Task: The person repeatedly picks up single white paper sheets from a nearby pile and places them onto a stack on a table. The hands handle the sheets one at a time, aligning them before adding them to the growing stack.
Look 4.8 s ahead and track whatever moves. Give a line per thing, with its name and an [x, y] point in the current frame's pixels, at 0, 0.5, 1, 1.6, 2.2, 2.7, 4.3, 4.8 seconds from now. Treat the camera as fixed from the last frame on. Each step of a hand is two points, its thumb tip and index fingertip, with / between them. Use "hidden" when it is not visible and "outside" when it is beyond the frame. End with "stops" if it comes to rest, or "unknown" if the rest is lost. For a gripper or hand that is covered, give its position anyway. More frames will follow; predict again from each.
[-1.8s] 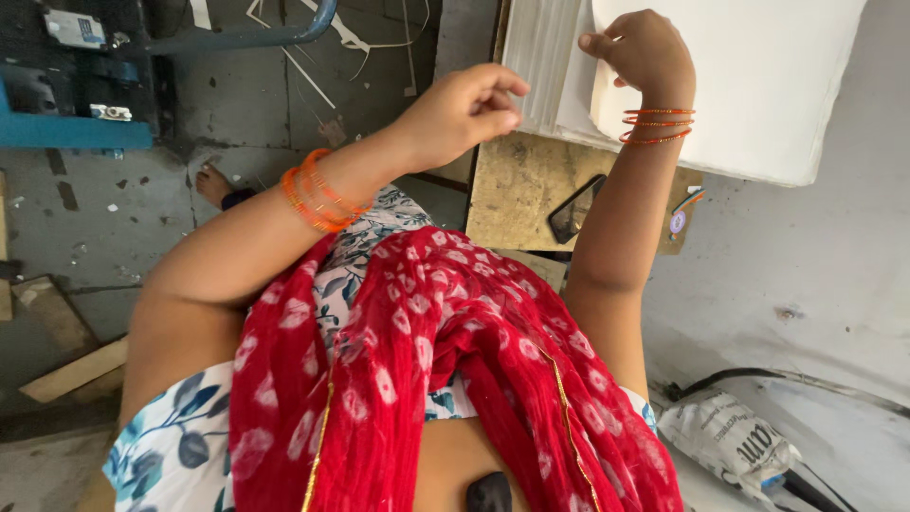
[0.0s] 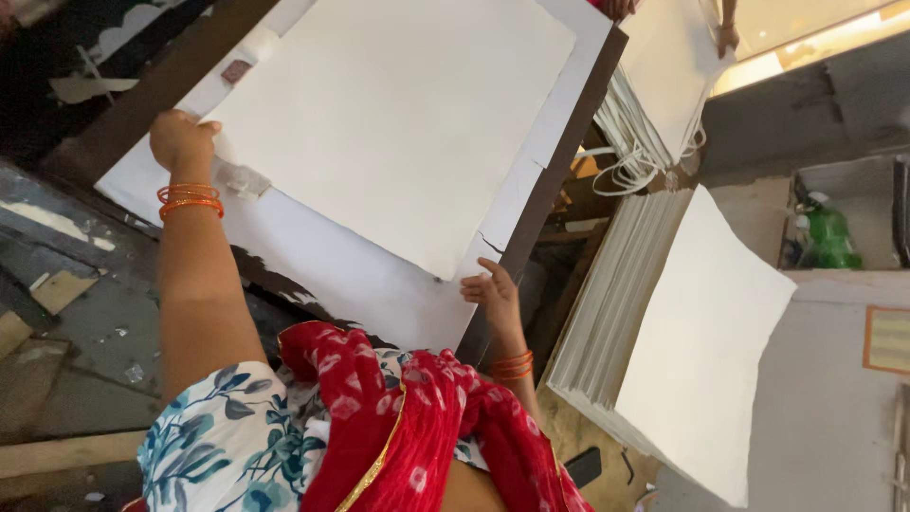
white paper sheet: [391, 114] hidden hidden hidden [316, 164] hidden hidden hidden
white paper sheet: [704, 341] [712, 367] [708, 382] [690, 366] [659, 300] [551, 201] hidden hidden
white paper sheet: hidden hidden hidden hidden [756, 352] [756, 352] [723, 386] [734, 352]
right hand: [488, 276]/[483, 263] [622, 363]/[647, 375] [617, 355]/[633, 360] [596, 329]/[609, 335] outside/[696, 489] [573, 340]/[579, 323] [627, 348]/[635, 354] [595, 323]/[602, 335]

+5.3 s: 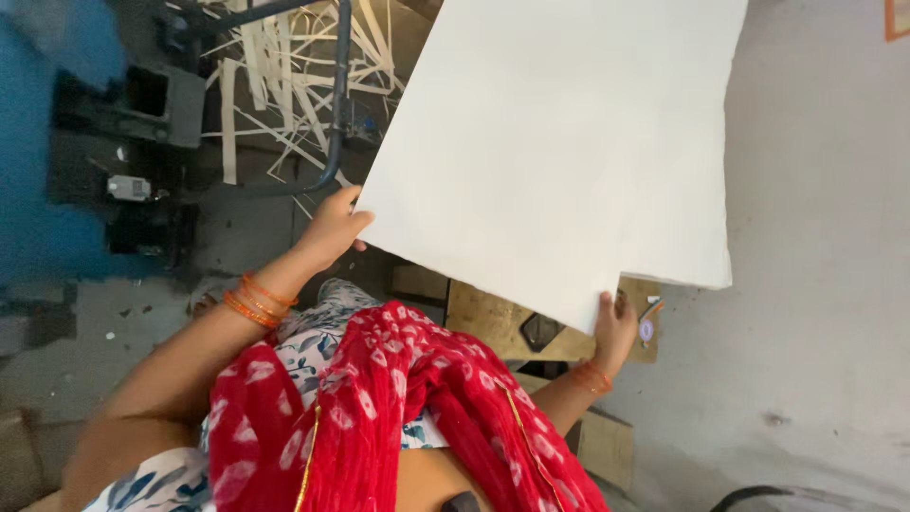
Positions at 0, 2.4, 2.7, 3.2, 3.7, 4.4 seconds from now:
white paper sheet: [690, 185] [643, 206] [637, 208] [621, 182] [537, 144] outside
left hand: [381, 217]/[388, 202] [229, 227]/[217, 180] [408, 238]/[417, 207] [515, 226]/[513, 208] [395, 202]/[407, 187] [2, 17]/outside
right hand: [602, 288]/[610, 288] [549, 212]/[574, 201] [533, 206]/[557, 194] [510, 192]/[536, 183] [631, 309]/[633, 306] [439, 121]/[444, 99]

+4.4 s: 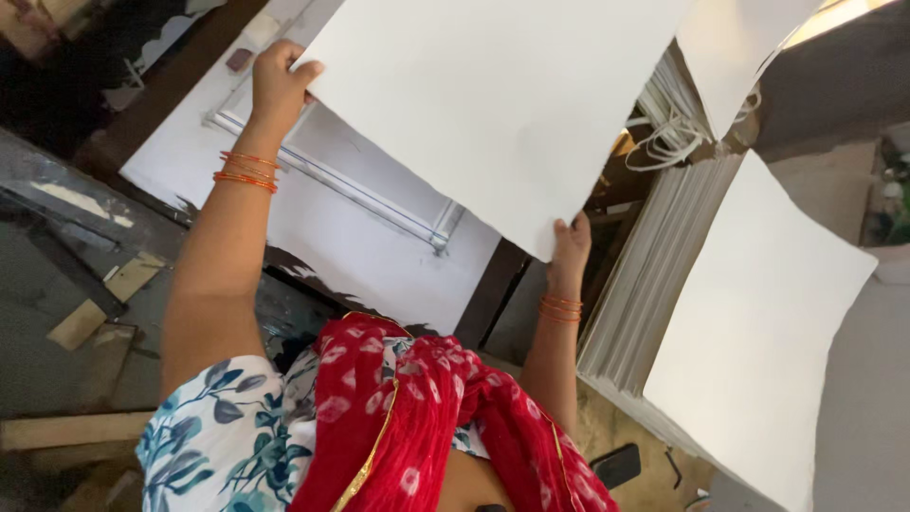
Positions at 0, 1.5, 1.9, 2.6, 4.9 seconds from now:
white paper sheet: [754, 327] [758, 364] [741, 325] [654, 267] hidden
white paper sheet: hidden hidden hidden [779, 340] [742, 372]
right hand: [559, 224]/[568, 209] [657, 341]/[667, 345] [640, 304]/[640, 311] [682, 449]/[686, 445] [650, 329]/[655, 328]

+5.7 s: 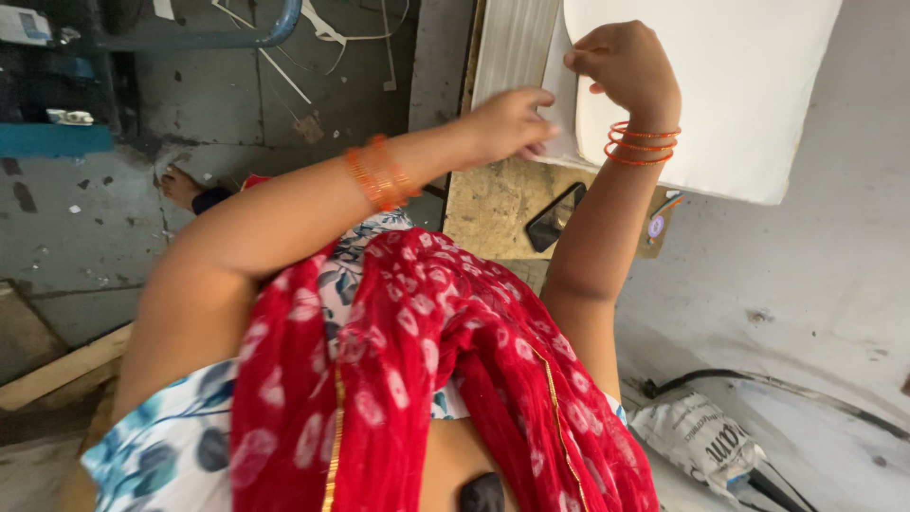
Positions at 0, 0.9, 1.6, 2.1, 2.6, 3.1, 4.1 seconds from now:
white paper sheet: [711, 78] outside outside outside stops
white paper sheet: hidden [835, 16] [835, 16] [803, 63] [762, 81] [759, 47] outside
left hand: [554, 129]/[546, 103] outside outside unknown
right hand: [571, 59]/[578, 56] [585, 162]/[605, 139] outside [626, 116]/[664, 121] [614, 80]/[620, 89] [560, 42]/[582, 50] [614, 164]/[634, 137]

